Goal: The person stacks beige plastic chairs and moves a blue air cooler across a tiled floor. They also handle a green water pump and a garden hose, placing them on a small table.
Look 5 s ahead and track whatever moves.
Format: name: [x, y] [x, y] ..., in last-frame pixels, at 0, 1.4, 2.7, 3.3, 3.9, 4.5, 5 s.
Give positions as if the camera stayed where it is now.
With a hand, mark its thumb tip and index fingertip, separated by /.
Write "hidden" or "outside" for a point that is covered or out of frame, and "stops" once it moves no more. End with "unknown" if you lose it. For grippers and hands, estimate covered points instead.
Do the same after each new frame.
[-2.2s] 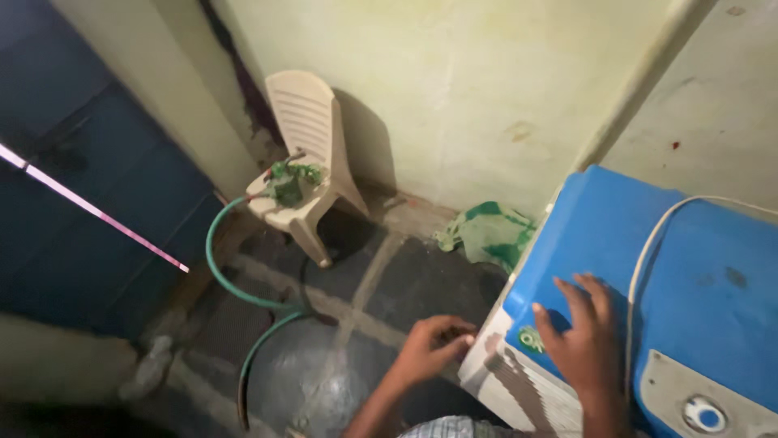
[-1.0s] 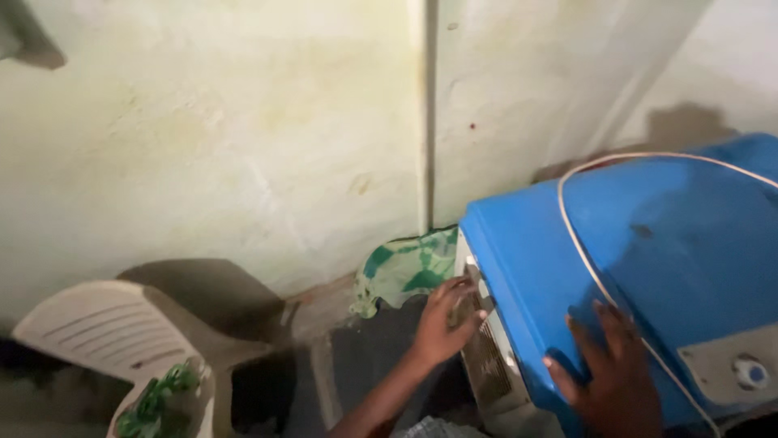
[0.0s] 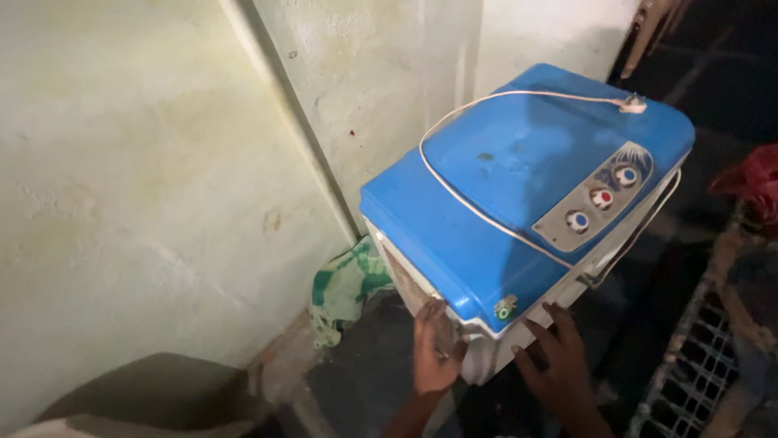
left hand: [463, 338]/[444, 303] outside outside outside outside outside outside
right hand: [517, 348]/[527, 319] [450, 413]/[428, 405] outside outside outside outside outside

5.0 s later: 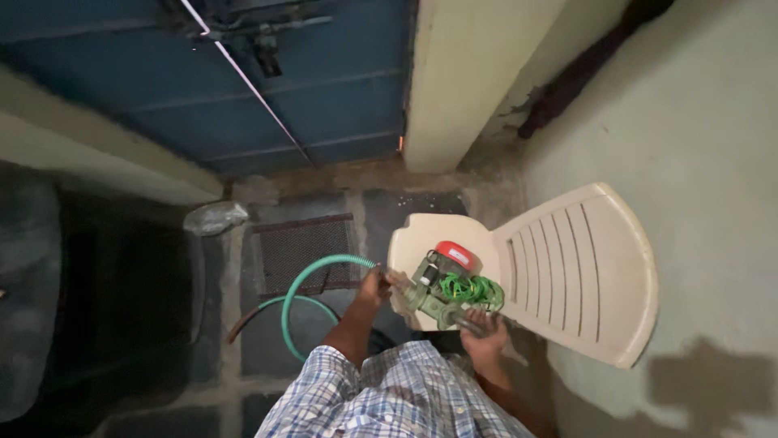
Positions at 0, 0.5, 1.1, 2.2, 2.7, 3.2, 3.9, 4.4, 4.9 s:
green water pump: [447, 287] [452, 281] [417, 291] [173, 282] [28, 229] outside stops
green ribbed hose: [287, 314] [304, 331] [288, 392] outside [53, 415] outside outside [41, 358] [68, 343]
left hand: [382, 253]/[392, 268] [369, 255]/[383, 264] [325, 309]/[333, 315] [94, 385]/[105, 390] outside outside outside [34, 354]/[57, 351] [52, 330]/[78, 327]
right hand: [505, 310]/[491, 310] [515, 297]/[512, 314] [475, 269]/[480, 280] [101, 226]/[120, 236] outside outside outside [43, 232]/[47, 242] [107, 241]/[110, 250]

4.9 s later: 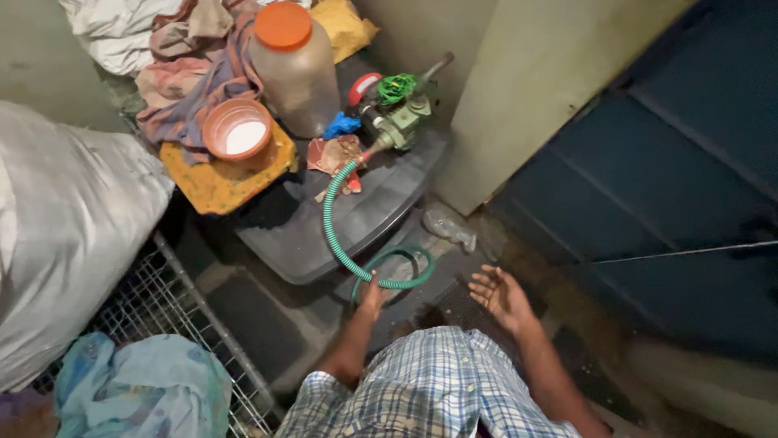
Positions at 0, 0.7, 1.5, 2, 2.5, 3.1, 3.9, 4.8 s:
green ribbed hose: [371, 279] [440, 301] [431, 372] [353, 289] [304, 168] [390, 131] [323, 116] [341, 99]
left hand: [376, 263]/[382, 271] [352, 275]/[367, 284] [402, 333]/[410, 305] [339, 354]/[340, 343] [269, 243]/[296, 234] [414, 150]/[415, 119] [327, 119]/[344, 132] [330, 58]/[343, 79]
right hand: [500, 268]/[484, 267] [522, 248]/[567, 231] [488, 293]/[495, 286] [487, 271]/[539, 241] [447, 231]/[442, 237] [497, 186]/[494, 196] [405, 106]/[402, 111] [390, 154]/[391, 152]

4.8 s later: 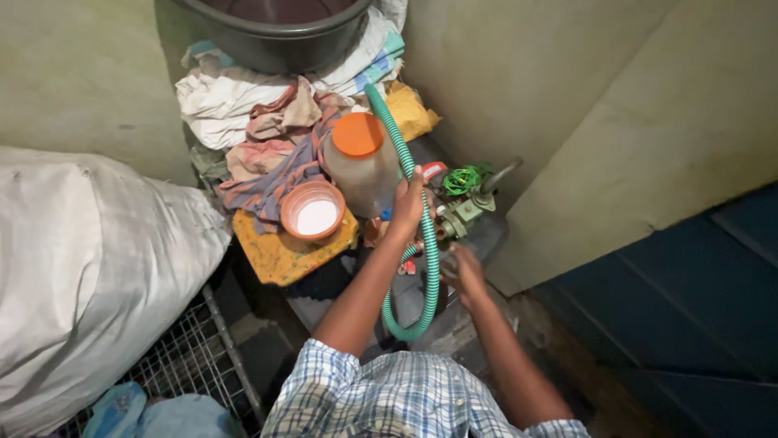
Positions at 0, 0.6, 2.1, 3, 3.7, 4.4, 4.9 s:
green ribbed hose: [419, 201] [457, 206] [530, 238] [503, 264] stops
left hand: [418, 169]/[426, 186] [446, 236]/[442, 225] [418, 295]/[419, 286] [465, 367]/[471, 362] outside outside outside
right hand: [455, 250]/[454, 245] [466, 265]/[459, 253] [500, 300]/[522, 294] [530, 400]/[546, 393] outside outside outside

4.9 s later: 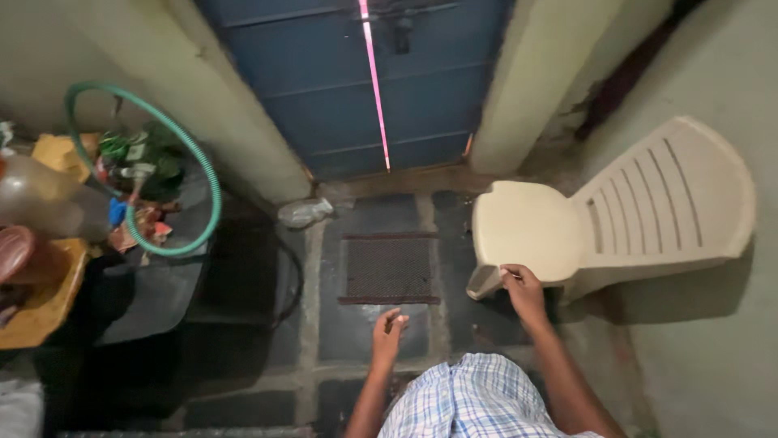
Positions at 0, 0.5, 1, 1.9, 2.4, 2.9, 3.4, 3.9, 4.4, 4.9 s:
stack of beige plastic chairs: [583, 231] [583, 231] [581, 232] [502, 253] [479, 280] [467, 313] [456, 362] [455, 394] [461, 384] [477, 354]
left hand: [400, 316]/[399, 308] [486, 272]/[486, 269] [494, 269]/[493, 266] [498, 275]/[498, 268] [498, 288]/[482, 260] [513, 364]/[489, 344] outside outside outside outside
right hand: [504, 274]/[502, 269] [671, 248]/[675, 244] [735, 181]/[774, 175] [533, 267]/[560, 252] [524, 341]/[534, 328] [576, 423]/[587, 383] outside outside outside outside

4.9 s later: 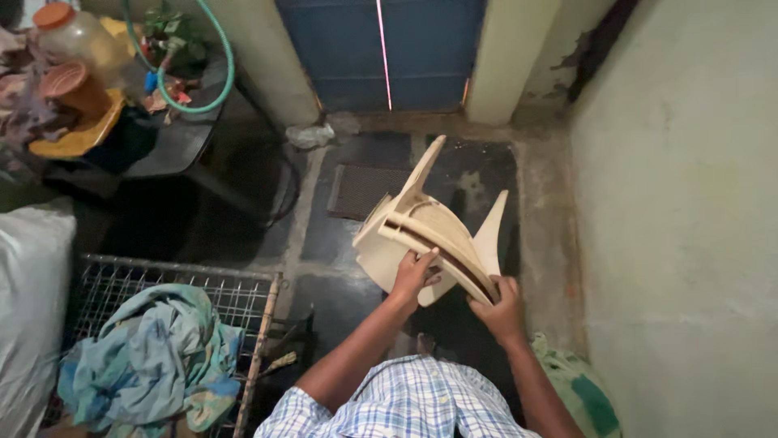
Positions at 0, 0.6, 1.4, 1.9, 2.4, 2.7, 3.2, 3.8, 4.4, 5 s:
stack of beige plastic chairs: [428, 241] [466, 219] [494, 184] [514, 176] [537, 199] [541, 188] [548, 182] [548, 182] hidden hidden
left hand: [434, 250]/[432, 247] [449, 233]/[452, 233] [497, 188]/[498, 164] [559, 166]/[556, 145] [566, 191]/[556, 184] [522, 166]/[515, 162] [444, 192]/[438, 189] [336, 238]/[332, 234] [254, 314]/[246, 314] [274, 343]/[268, 346]
right hand: [471, 298]/[490, 277] [515, 240]/[540, 223] [521, 144]/[548, 129] [579, 122]/[605, 108] [637, 163]/[661, 160] [644, 154]/[678, 131] [538, 142]/[538, 126] [387, 185]/[385, 173] [283, 246]/[273, 240] [283, 277]/[271, 277]

